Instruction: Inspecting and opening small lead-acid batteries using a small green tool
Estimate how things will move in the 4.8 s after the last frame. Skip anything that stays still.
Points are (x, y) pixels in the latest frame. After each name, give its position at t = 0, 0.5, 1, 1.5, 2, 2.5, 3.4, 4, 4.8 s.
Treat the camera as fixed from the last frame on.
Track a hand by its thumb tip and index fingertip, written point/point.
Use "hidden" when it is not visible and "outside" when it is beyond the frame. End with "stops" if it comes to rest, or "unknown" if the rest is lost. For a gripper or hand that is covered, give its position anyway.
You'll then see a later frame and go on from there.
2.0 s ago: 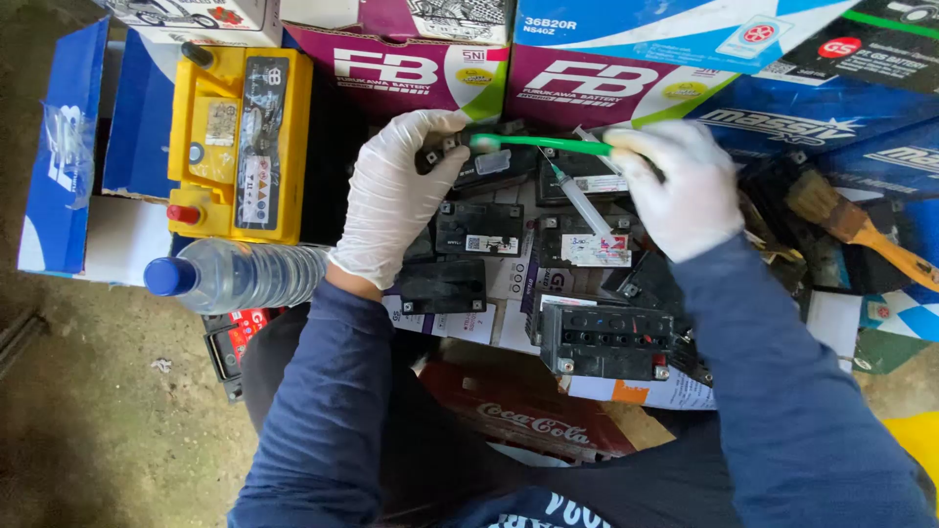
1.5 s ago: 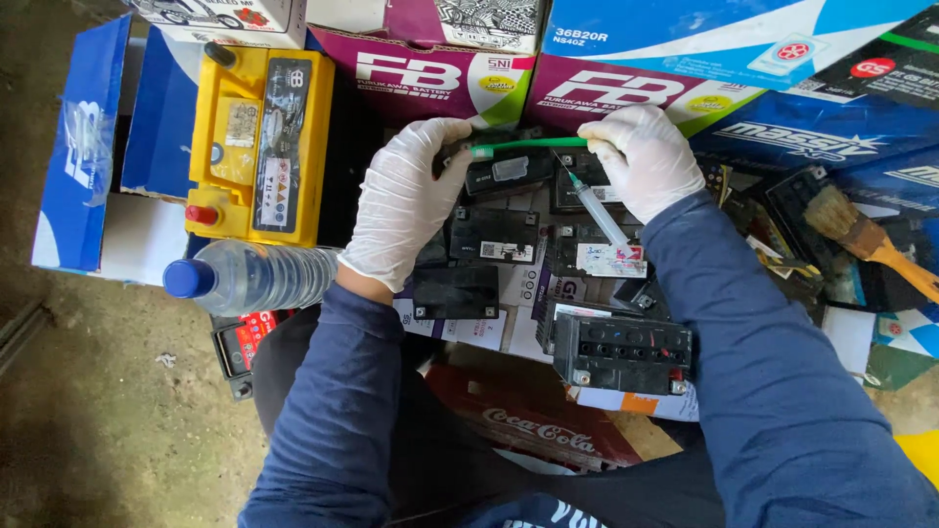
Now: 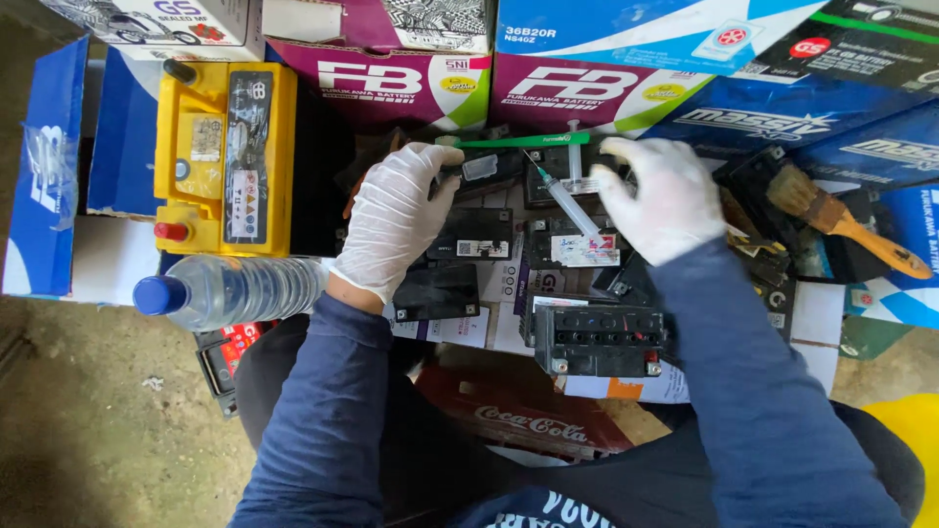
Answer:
green toothbrush: (516, 141) (516, 141) (516, 141) (516, 141) (516, 141) (516, 141) (494, 144) (488, 134) (608, 251)
left hand: (453, 181)/(460, 158) (442, 244)/(459, 217) (439, 243)/(457, 218) (440, 236)/(458, 216) (444, 227)/(462, 208) (475, 211)/(488, 192) (444, 162)/(451, 141) (445, 151)/(450, 126) (532, 241)/(546, 213)
right hand: (597, 170)/(607, 150) (724, 234)/(727, 211) (817, 222)/(822, 198) (764, 226)/(768, 202) (740, 231)/(745, 204) (738, 230)/(742, 202) (529, 138)/(510, 134) (528, 127)/(511, 128) (637, 292)/(635, 243)

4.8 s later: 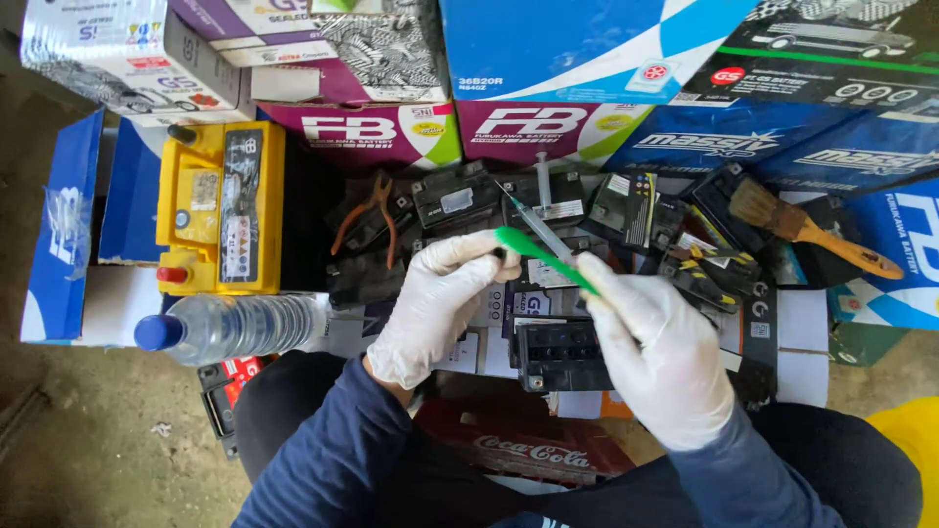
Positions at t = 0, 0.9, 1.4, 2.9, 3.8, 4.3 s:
small black rubber cap: (499, 254) (481, 243) (486, 248) hidden hidden hidden
left hand: (495, 265)/(508, 239) (477, 251)/(484, 231) (480, 257)/(487, 234) (497, 270)/(498, 215) (495, 269)/(504, 236) (489, 251)/(503, 229)
right hand: (597, 307)/(586, 260) (589, 325)/(583, 284) (615, 319)/(598, 280) (599, 312)/(589, 277) (591, 311)/(585, 277) (595, 306)/(583, 268)

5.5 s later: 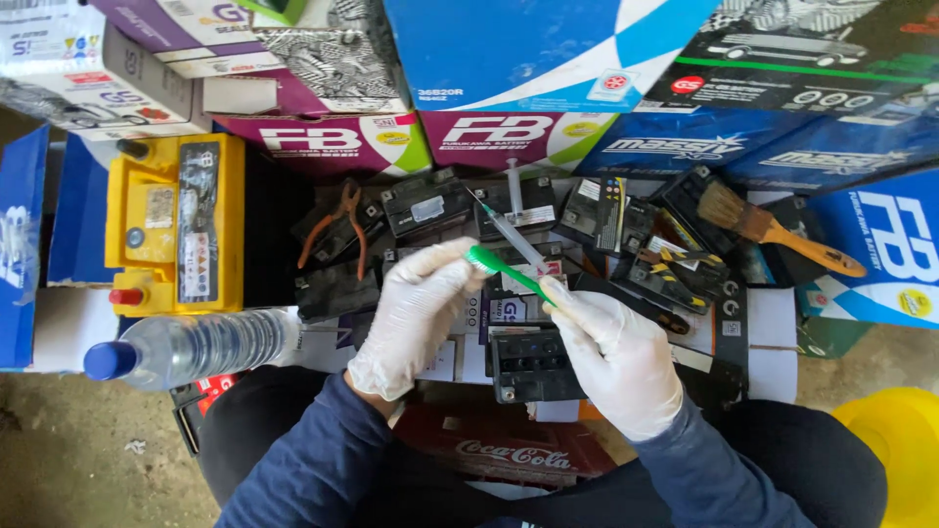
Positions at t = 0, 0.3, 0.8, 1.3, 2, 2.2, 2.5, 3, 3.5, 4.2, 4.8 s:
left hand: (468, 267)/(475, 247) (473, 268)/(474, 242) (459, 259)/(460, 234) (451, 263)/(455, 243) (453, 266)/(457, 245) (458, 269)/(463, 250) (457, 267)/(461, 250) (462, 277)/(465, 251) (458, 275)/(463, 252) (464, 285)/(469, 260) (465, 283)/(468, 261)

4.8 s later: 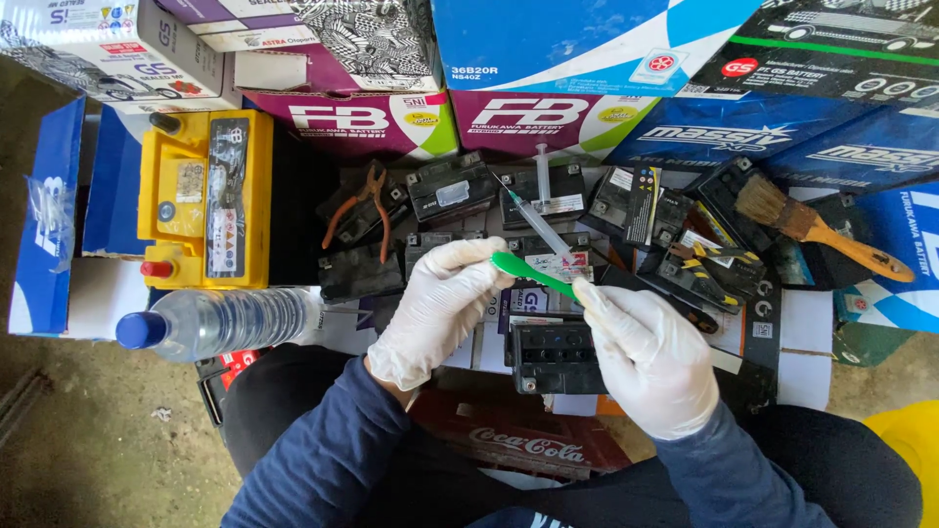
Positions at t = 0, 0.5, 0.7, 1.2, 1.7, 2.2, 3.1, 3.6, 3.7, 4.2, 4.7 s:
green toothbrush: (559, 286) (561, 283) (557, 284) (562, 281) (561, 276) (553, 269) (558, 267) (563, 214) (540, 194) (459, 172) (460, 173)
left hand: (492, 270)/(495, 247) (490, 266)/(494, 245) (472, 254)/(475, 231) (482, 258)/(482, 231) (502, 257)/(503, 223) (498, 249)/(493, 220) (491, 248)/(506, 227) (407, 205)/(407, 187) (417, 216)/(404, 197) (407, 229)/(408, 213) (427, 241)/(430, 224)
right hand: (593, 311)/(585, 284) (595, 308)/(585, 279) (592, 313)/(579, 284) (600, 304)/(586, 278) (596, 301)/(583, 276) (588, 302)/(576, 273) (596, 292)/(583, 268) (587, 231)/(579, 206) (560, 209)/(550, 189) (466, 173)/(464, 169) (469, 176)/(469, 168)

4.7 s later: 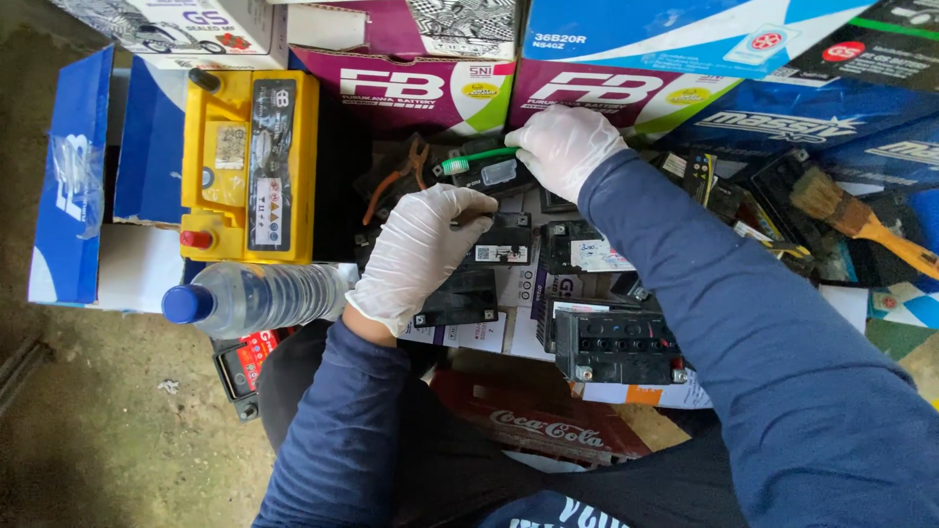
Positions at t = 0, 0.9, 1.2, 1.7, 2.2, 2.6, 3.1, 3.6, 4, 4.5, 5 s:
green toothbrush: (508, 151) (527, 132) stops
left hand: (486, 222)/(491, 203) (548, 247)/(559, 228) (578, 289)/(595, 267) (604, 313)/(613, 291) (581, 325)/(597, 292) (576, 330)/(591, 292) (575, 330)/(592, 293) (576, 331)/(591, 294) (577, 332)/(592, 298) (573, 332)/(592, 295) (499, 226)/(507, 201)
right hand: (519, 154)/(518, 146) (589, 238)/(577, 196) (593, 280)/(593, 253) (619, 305)/(613, 283) (613, 345)/(608, 332) (602, 342)/(601, 334) (594, 351)/(596, 341) (600, 362)/(596, 339) (601, 360)/(591, 345) (618, 351)/(613, 331) (637, 351)/(591, 340)

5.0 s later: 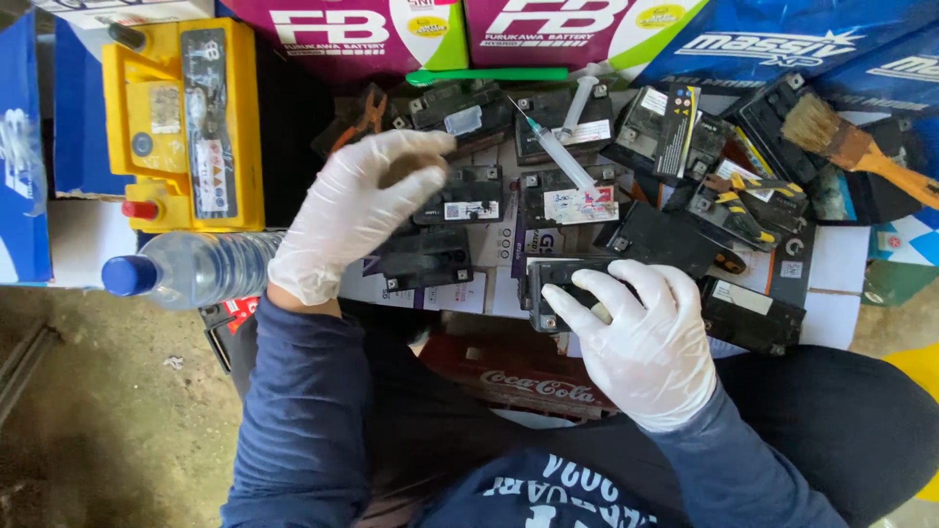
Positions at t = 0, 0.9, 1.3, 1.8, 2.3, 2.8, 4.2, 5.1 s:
left hand: (444, 174)/(453, 147) (429, 204)/(435, 173) (430, 207)/(437, 177) (432, 206)/(435, 191) (439, 192)/(442, 173) (574, 308)/(575, 290) (553, 286)/(555, 256) (576, 289)/(577, 261)
right hand: (599, 301)/(550, 291) (693, 262)/(655, 249) (673, 276)/(638, 263) (676, 267)/(661, 250) (691, 263)/(674, 240) (635, 297)/(611, 277) (620, 301)/(568, 294) (622, 299)/(581, 291)

